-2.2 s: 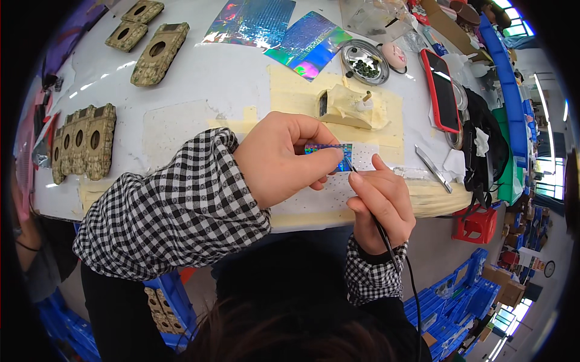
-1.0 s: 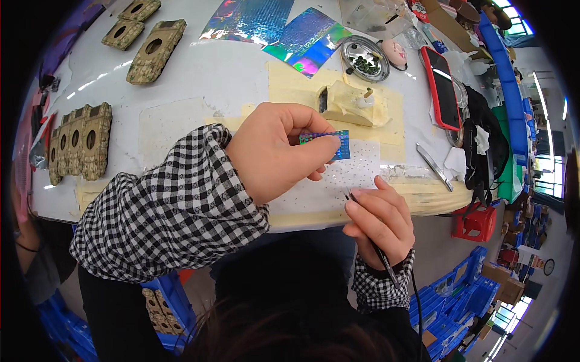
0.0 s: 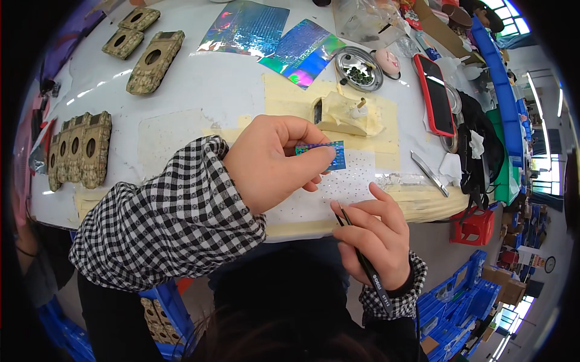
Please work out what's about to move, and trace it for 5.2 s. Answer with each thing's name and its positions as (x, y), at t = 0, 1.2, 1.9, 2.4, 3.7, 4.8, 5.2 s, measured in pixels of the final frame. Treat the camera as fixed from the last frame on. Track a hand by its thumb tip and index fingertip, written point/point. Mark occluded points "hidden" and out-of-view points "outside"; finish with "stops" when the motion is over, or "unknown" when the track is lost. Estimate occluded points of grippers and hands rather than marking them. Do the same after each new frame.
black tweezers: (363, 259) (380, 221) (379, 221) (379, 221) (379, 226) (371, 231) (368, 239)
right hand: (342, 240)/(343, 231) (345, 204)/(356, 191) (342, 202)/(353, 189) (341, 202)/(353, 189) (339, 210)/(353, 185) (332, 213)/(339, 186) (331, 227)/(338, 201)

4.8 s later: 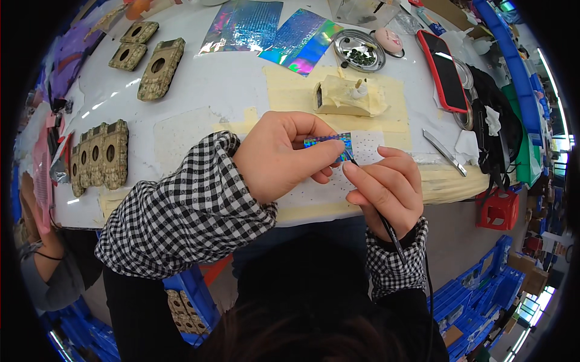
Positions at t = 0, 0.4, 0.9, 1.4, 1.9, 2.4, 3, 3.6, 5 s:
black tweezers: (381, 213) (379, 221) (364, 242) (383, 236) (391, 204) (392, 201) (389, 204) stops
right hand: (341, 195)/(345, 168) (342, 209)/(347, 183) (343, 217)/(338, 203) (360, 212)/(356, 202) (356, 185)/(363, 164) (359, 181)/(364, 164) (357, 180)/(361, 164) (359, 181)/(361, 168) (358, 181)/(360, 170)

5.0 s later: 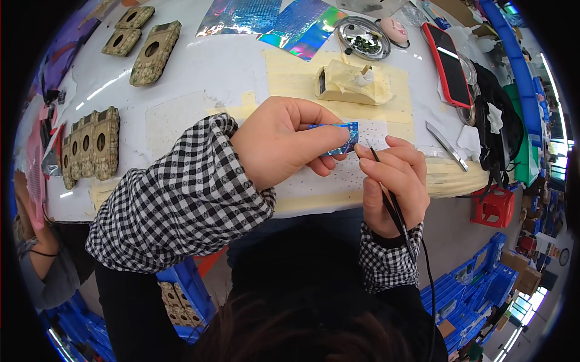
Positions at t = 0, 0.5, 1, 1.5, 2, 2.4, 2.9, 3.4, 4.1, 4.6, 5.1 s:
black tweezers: (391, 199) (390, 200) (384, 203) (389, 200) (393, 201) (389, 199) (388, 196) (406, 199) (397, 199) stops
right hand: (361, 172)/(364, 160) (360, 170)/(363, 158) (352, 178)/(360, 163) (354, 180)/(366, 160) (356, 186)/(367, 160) (353, 178)/(365, 157) (351, 181)/(370, 153) (363, 194)/(375, 161) (356, 193)/(366, 161) stops

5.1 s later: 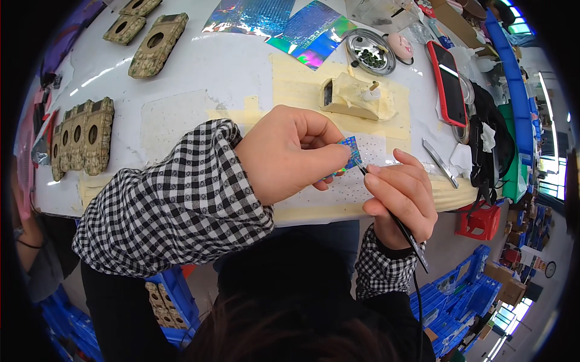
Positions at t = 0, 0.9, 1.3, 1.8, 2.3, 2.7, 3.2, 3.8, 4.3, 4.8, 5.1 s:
small holographic sticker strip: (343, 157) (345, 156) (335, 119) (332, 107) (330, 108) (363, 146) (354, 161) (360, 167) (339, 137) (331, 137) (332, 139)
black tweezers: (394, 215) (401, 217) (376, 220) (356, 228) (398, 210) (430, 205) (412, 201) (408, 199) (400, 205) (385, 204) (382, 203)
left hand: (354, 154)/(343, 161) (351, 152)/(343, 159) (343, 130)/(340, 123) (338, 119)/(335, 106) (338, 121)/(336, 105) (324, 147)/(348, 149) (314, 174)/(348, 178) (322, 166)/(355, 171) (350, 143)/(345, 140) (345, 141)/(340, 145) (345, 142)/(341, 146)
right hand: (355, 208)/(366, 177) (362, 212)/(372, 180) (339, 203)/(348, 179) (322, 203)/(334, 178) (362, 212)/(368, 168) (421, 195)/(406, 165) (388, 182)/(388, 167) (377, 183)/(380, 172) (382, 239)/(386, 160) (342, 206)/(371, 176) (337, 209)/(366, 178)

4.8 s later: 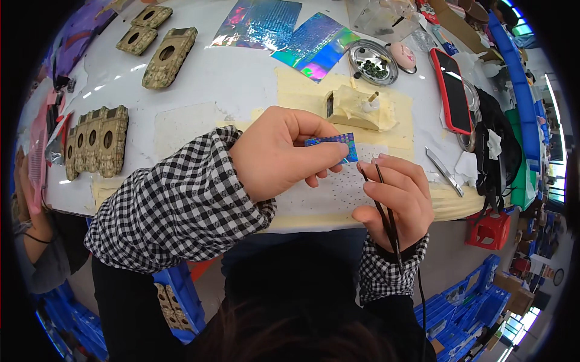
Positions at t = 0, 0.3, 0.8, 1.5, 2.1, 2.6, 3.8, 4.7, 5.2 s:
black tweezers: (384, 213) (381, 211) (379, 211) (379, 213) (383, 214) (383, 214) (384, 214) (388, 221) (379, 224)
right hand: (342, 214)/(370, 185) (337, 216)/(366, 187) (334, 214)/(363, 185) (335, 216)/(362, 187) (340, 224)/(366, 188) (342, 227)/(366, 188) (342, 229)/(366, 187) (353, 205)/(368, 176) (342, 201)/(348, 184)

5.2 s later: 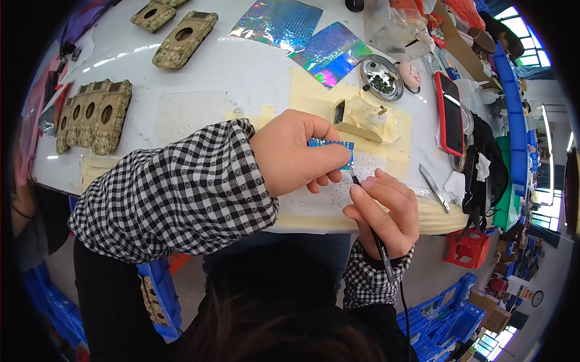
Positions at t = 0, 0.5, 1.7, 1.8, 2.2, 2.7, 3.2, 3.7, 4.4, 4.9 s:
black tweezers: (375, 231) (373, 231) (402, 217) (403, 216) (404, 217) (393, 219) (388, 217) (387, 217) (382, 222) (378, 228)
right hand: (340, 206)/(350, 190) (340, 203)/(347, 188) (378, 195)/(389, 179) (380, 195)/(390, 179) (384, 193)/(387, 185) (361, 195)/(374, 184) (358, 192)/(369, 181) (355, 191)/(368, 181) (346, 201)/(366, 168) (342, 202)/(354, 175)

